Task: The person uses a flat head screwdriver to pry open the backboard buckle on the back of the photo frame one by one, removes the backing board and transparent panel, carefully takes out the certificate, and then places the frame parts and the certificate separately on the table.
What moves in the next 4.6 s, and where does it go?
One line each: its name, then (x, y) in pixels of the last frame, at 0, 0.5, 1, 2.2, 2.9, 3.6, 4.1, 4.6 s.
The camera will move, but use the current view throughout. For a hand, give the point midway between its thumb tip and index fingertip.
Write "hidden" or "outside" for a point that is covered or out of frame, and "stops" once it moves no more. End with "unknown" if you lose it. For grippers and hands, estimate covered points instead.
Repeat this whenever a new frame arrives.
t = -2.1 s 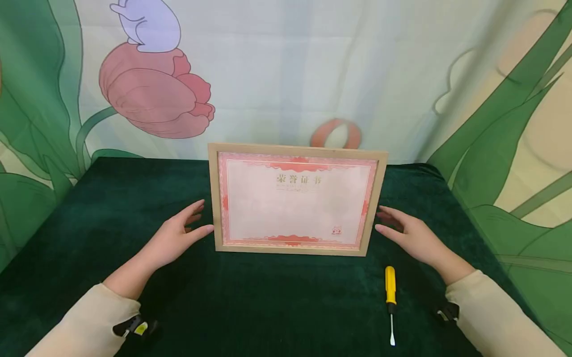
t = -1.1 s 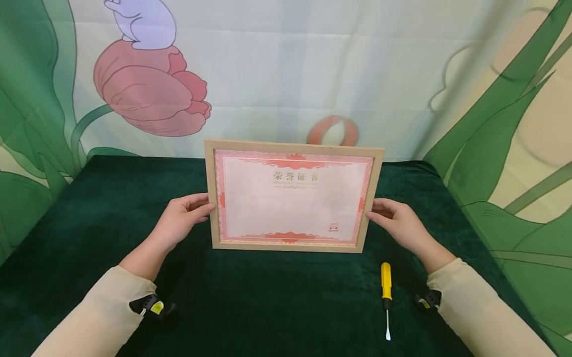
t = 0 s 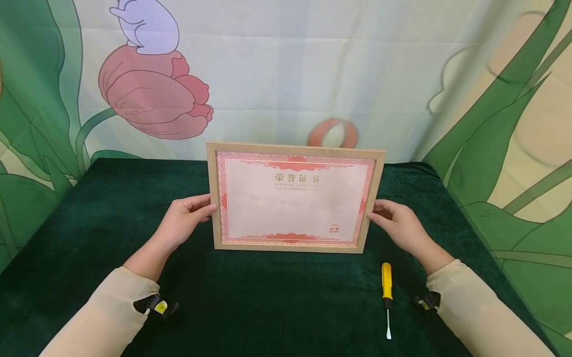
wooden photo frame with certificate: (294, 198) (294, 197) (293, 198) (292, 201) (291, 208) (293, 216) (297, 224) (299, 236)
left hand: (222, 198) (221, 198) (219, 199) (218, 203) (206, 207) (216, 211) (218, 217) (221, 221)
right hand: (361, 207) (362, 207) (362, 206) (361, 209) (363, 212) (365, 219) (368, 225) (371, 228)

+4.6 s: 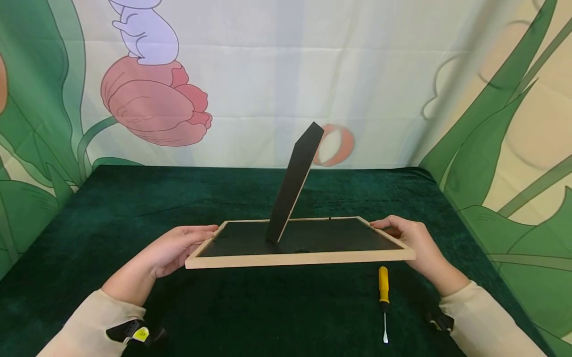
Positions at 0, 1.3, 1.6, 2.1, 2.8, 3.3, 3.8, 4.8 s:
wooden photo frame with certificate: (297, 240) (293, 247) (291, 249) (289, 258) (285, 263) stops
left hand: (219, 226) (219, 230) (219, 232) (220, 241) (221, 246) (222, 249) (218, 248) (223, 261)
right hand: (367, 231) (364, 225) (362, 231) (355, 237) (351, 243) unknown

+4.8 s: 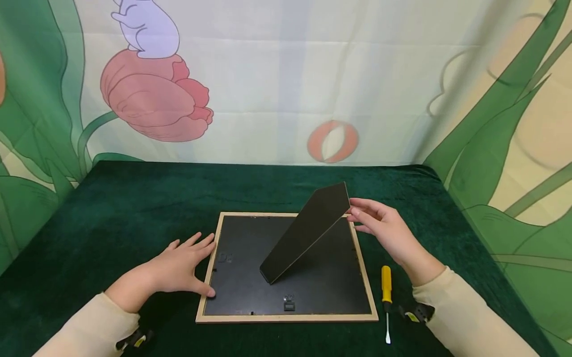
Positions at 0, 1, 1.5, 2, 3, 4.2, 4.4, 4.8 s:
yellow-handled flat head screwdriver: (387, 300) (387, 300) (387, 300) (387, 300) (387, 300) (387, 300) (383, 301) (385, 284)
right hand: (347, 204) (348, 204) (348, 210) (342, 220) (338, 228) (370, 261) (370, 261) (374, 251)

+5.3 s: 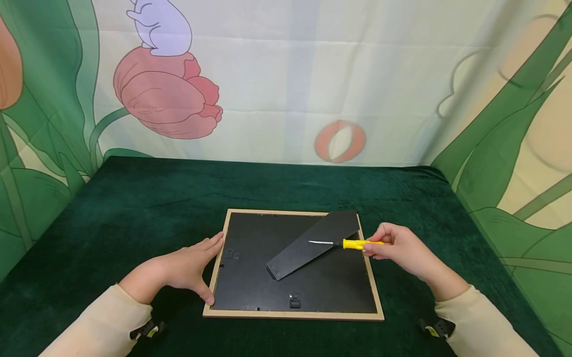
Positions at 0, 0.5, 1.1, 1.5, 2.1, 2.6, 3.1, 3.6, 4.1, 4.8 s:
yellow-handled flat head screwdriver: (345, 244) (312, 256) (289, 261) (266, 260) (256, 260) (254, 260) (250, 261) (242, 256) (237, 253) (240, 252)
right hand: (361, 240) (323, 249) (298, 258) (272, 256) (263, 257) (261, 256) (256, 256) (245, 253) (242, 250) (239, 239)

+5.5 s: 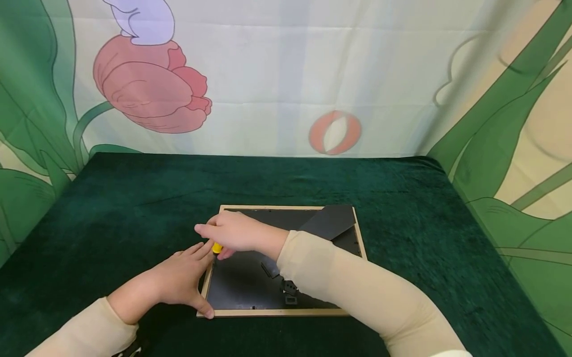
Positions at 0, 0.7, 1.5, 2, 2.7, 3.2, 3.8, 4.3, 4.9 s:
yellow-handled flat head screwdriver: (217, 249) (228, 252) (255, 246) (227, 244) (214, 237) (247, 235) (262, 261) (260, 264) (261, 267)
right hand: (208, 228) (226, 244) (258, 232) (227, 239) (212, 233) (247, 222) (262, 236) (261, 242) (261, 248)

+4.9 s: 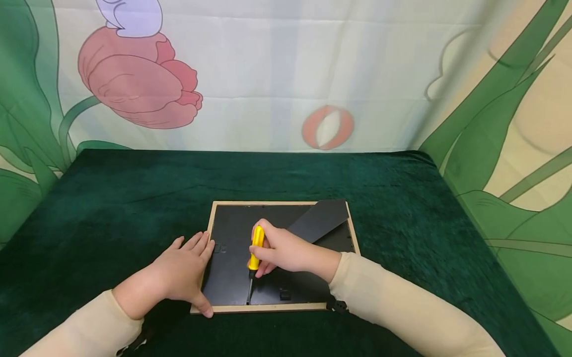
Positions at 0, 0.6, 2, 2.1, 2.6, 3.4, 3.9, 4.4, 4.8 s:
yellow-handled flat head screwdriver: (254, 264) (252, 278) (285, 267) (302, 253) (315, 247) (322, 254) (305, 220) (276, 219) (274, 219)
right hand: (253, 244) (250, 259) (284, 249) (300, 234) (312, 224) (316, 231) (302, 218) (273, 219) (272, 216)

